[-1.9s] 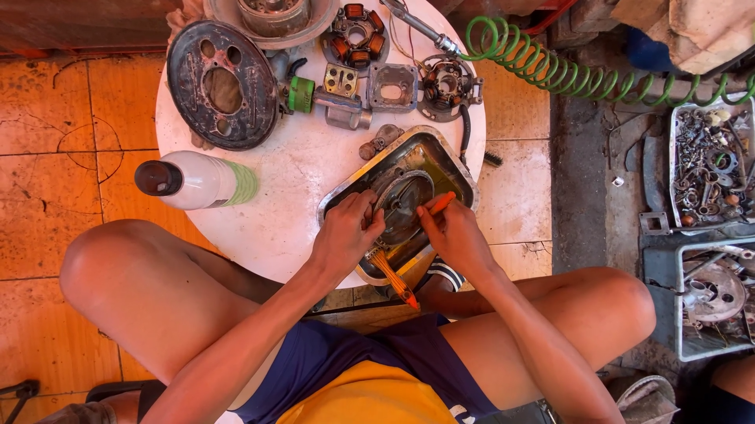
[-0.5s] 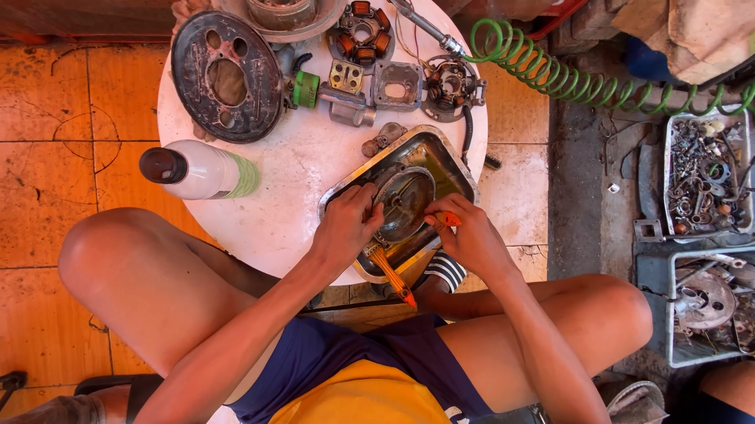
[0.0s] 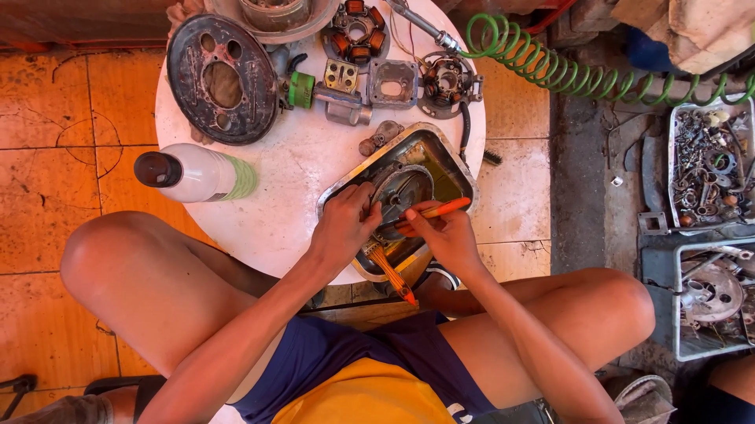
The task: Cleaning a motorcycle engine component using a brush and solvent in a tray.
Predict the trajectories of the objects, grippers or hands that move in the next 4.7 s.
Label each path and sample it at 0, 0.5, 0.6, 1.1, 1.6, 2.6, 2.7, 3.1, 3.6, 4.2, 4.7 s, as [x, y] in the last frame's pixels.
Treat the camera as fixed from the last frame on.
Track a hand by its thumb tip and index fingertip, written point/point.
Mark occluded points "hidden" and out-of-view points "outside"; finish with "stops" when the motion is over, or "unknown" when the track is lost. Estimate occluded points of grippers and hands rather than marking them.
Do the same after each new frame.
orange-handled paintbrush: [432, 212] [432, 212] [430, 212] [428, 211] [425, 217] [427, 233] [428, 235] [429, 233] [426, 230] [428, 216] [439, 212]
right hand: [404, 213]/[405, 214] [408, 214]/[406, 211] [415, 214]/[411, 211] [408, 211]/[406, 206] [406, 216]/[403, 210] [413, 227]/[401, 222] [412, 224]/[398, 218] [415, 226]/[402, 221] [412, 230]/[401, 222] [409, 216]/[406, 212] [414, 206]/[410, 205]

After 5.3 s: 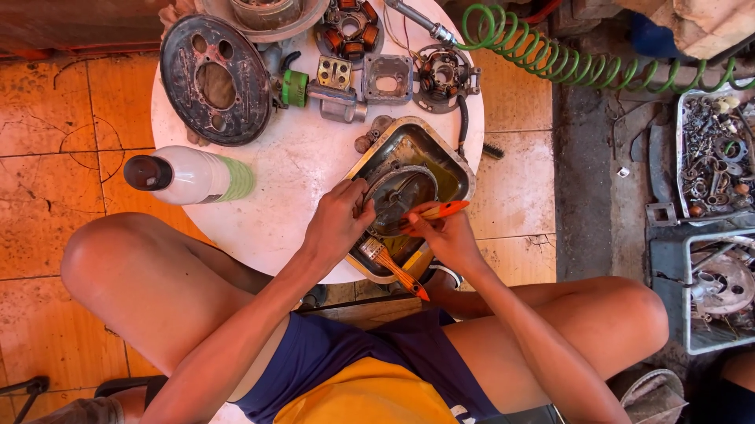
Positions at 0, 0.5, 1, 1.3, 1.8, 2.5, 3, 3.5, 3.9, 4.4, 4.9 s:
orange-handled paintbrush: [431, 213] [435, 212] [432, 226] [429, 224] [435, 217] [439, 218] [437, 216] [435, 217] [434, 223] [424, 205] [420, 196]
right hand: [411, 217]/[409, 214] [417, 214]/[413, 213] [413, 219]/[404, 215] [412, 219]/[404, 219] [420, 217]/[415, 215] [419, 213]/[410, 209] [422, 213]/[410, 209] [424, 213]/[409, 210] [432, 215]/[409, 210] [410, 207]/[412, 210] [411, 203]/[419, 213]

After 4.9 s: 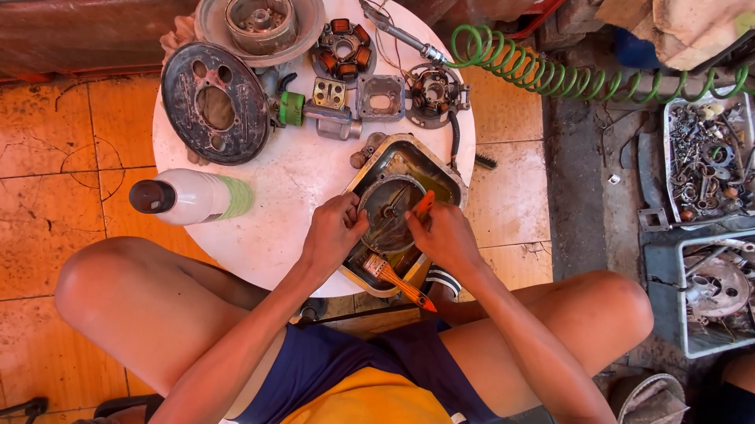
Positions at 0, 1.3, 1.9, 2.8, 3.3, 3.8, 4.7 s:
orange-handled paintbrush: [419, 210] [416, 227] [402, 233] [411, 222] [417, 216] [414, 221] [481, 195]
right hand: [410, 217]/[418, 225] [406, 221]/[395, 207] [391, 229]/[373, 219] [397, 215]/[383, 223] [406, 204]/[399, 220] [401, 209]/[393, 223] [468, 181]/[467, 190]

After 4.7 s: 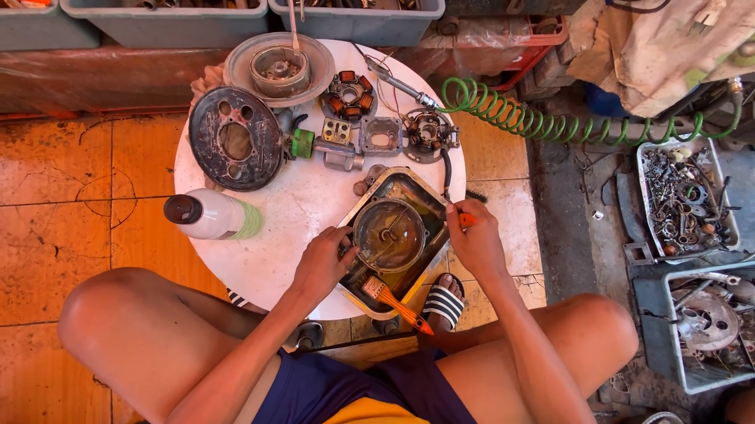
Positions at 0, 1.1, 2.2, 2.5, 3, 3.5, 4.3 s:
orange-handled paintbrush: [464, 219] [394, 262] [395, 254] [395, 254] [397, 251] [402, 239] [406, 237]
right hand: [451, 206]/[450, 215] [386, 254]/[383, 248] [382, 250]/[371, 239] [378, 252]/[365, 245] [384, 239]/[380, 230] [389, 234]/[375, 236] [396, 227]/[384, 239]

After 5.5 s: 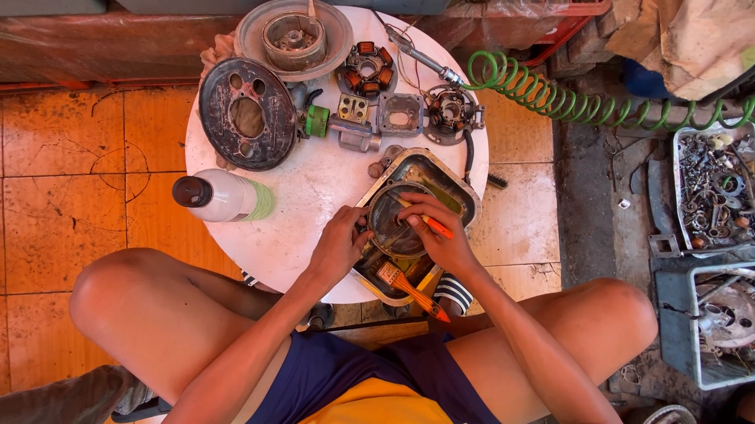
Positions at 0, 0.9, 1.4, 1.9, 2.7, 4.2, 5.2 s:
right hand: [411, 211]/[399, 213] [418, 204]/[410, 207] [419, 205]/[416, 210] [413, 207]/[404, 214] [405, 220]/[395, 234] [403, 221]/[406, 233] [414, 209]/[400, 220]

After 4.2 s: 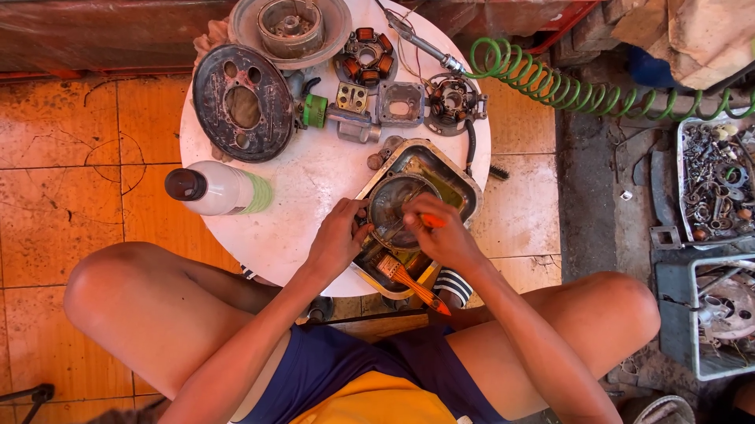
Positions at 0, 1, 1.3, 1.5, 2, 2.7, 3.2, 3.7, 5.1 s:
right hand: [404, 216]/[407, 228] [415, 203]/[401, 215] [411, 204]/[398, 217] [416, 201]/[404, 214] [413, 201]/[399, 216] [408, 211]/[400, 222] [421, 200]/[403, 215] [421, 198]/[404, 219] [409, 210]/[398, 220]

